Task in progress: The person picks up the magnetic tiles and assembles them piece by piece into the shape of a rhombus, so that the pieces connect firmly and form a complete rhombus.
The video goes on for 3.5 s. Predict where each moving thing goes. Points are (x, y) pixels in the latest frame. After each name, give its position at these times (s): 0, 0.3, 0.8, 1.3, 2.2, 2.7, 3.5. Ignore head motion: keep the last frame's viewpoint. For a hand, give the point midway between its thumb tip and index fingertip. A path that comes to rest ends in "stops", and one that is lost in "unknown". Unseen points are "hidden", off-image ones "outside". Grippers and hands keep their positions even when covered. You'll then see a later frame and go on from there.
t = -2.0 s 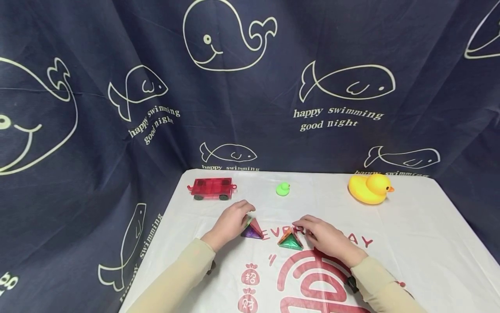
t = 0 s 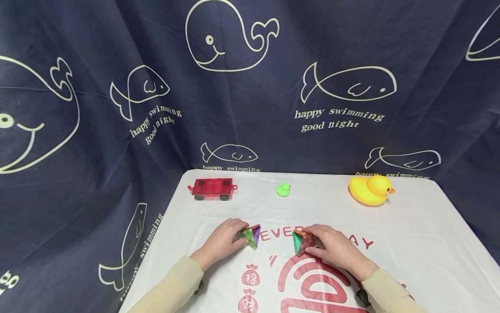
lime and purple magnetic tile pyramid: (252, 236) (253, 235) (261, 237) (271, 237) (277, 238) stops
green and red magnetic tile pyramid: (302, 241) (302, 241) (299, 241) (296, 238) (293, 236) stops
left hand: (253, 234) (255, 235) (264, 237) (275, 236) (280, 236) stops
right hand: (309, 242) (308, 242) (305, 241) (303, 238) (301, 238) stops

